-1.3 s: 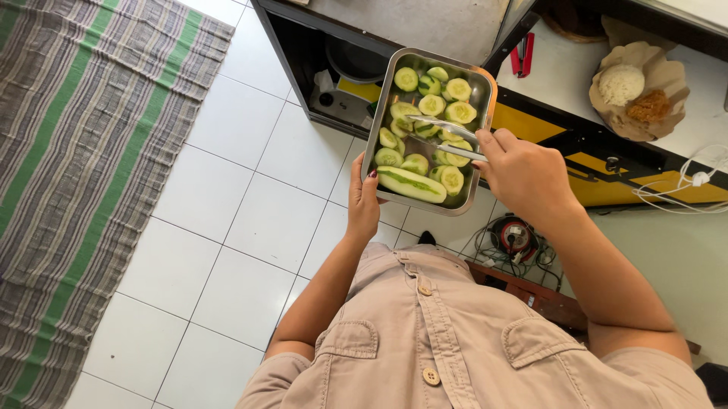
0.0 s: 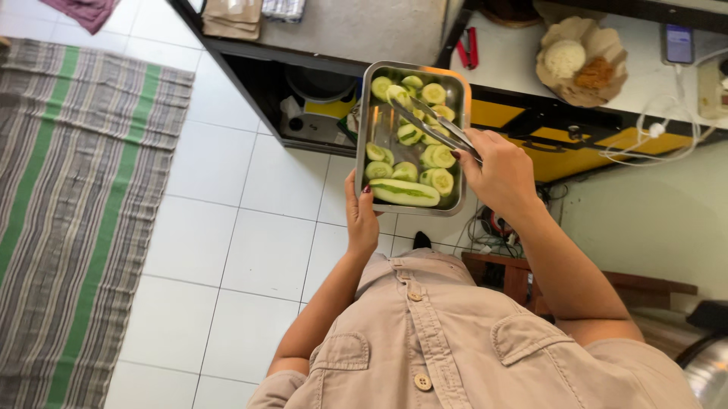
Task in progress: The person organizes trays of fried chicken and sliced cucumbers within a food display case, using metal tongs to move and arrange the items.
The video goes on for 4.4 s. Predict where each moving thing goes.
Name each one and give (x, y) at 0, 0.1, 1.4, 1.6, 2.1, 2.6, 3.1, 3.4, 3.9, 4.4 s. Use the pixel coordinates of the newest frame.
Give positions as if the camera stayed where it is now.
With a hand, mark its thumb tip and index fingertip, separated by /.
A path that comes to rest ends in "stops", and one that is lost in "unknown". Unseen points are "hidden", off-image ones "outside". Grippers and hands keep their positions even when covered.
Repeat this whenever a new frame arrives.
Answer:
metal tray of sliced cucumbers: (413, 139) (417, 140) (452, 147) (450, 148) (449, 153) (440, 151) (376, 137) (293, 71) outside outside
metal tongs: (438, 125) (453, 126) (595, 118) (601, 120) (590, 110) (589, 119) (526, 142) (482, 132) (475, 50) outside
small bunch of cucumber slices: (398, 98) (413, 94) (564, 90) (566, 93) (559, 86) (555, 68) stops
left hand: (366, 189)/(364, 167) (367, 190)/(366, 168) (400, 189)/(399, 169) (399, 190)/(397, 169) (395, 193)/(394, 172) (380, 192)/(383, 170) (306, 190)/(306, 160) (205, 136)/(207, 96) outside outside
right hand: (457, 152)/(463, 132) (474, 152)/(476, 135) (607, 126)/(597, 141) (610, 127)/(599, 143) (606, 114)/(598, 133) (619, 145)/(560, 149) (502, 166)/(489, 162) (456, 157)/(444, 151) (447, 81)/(431, 77) outside

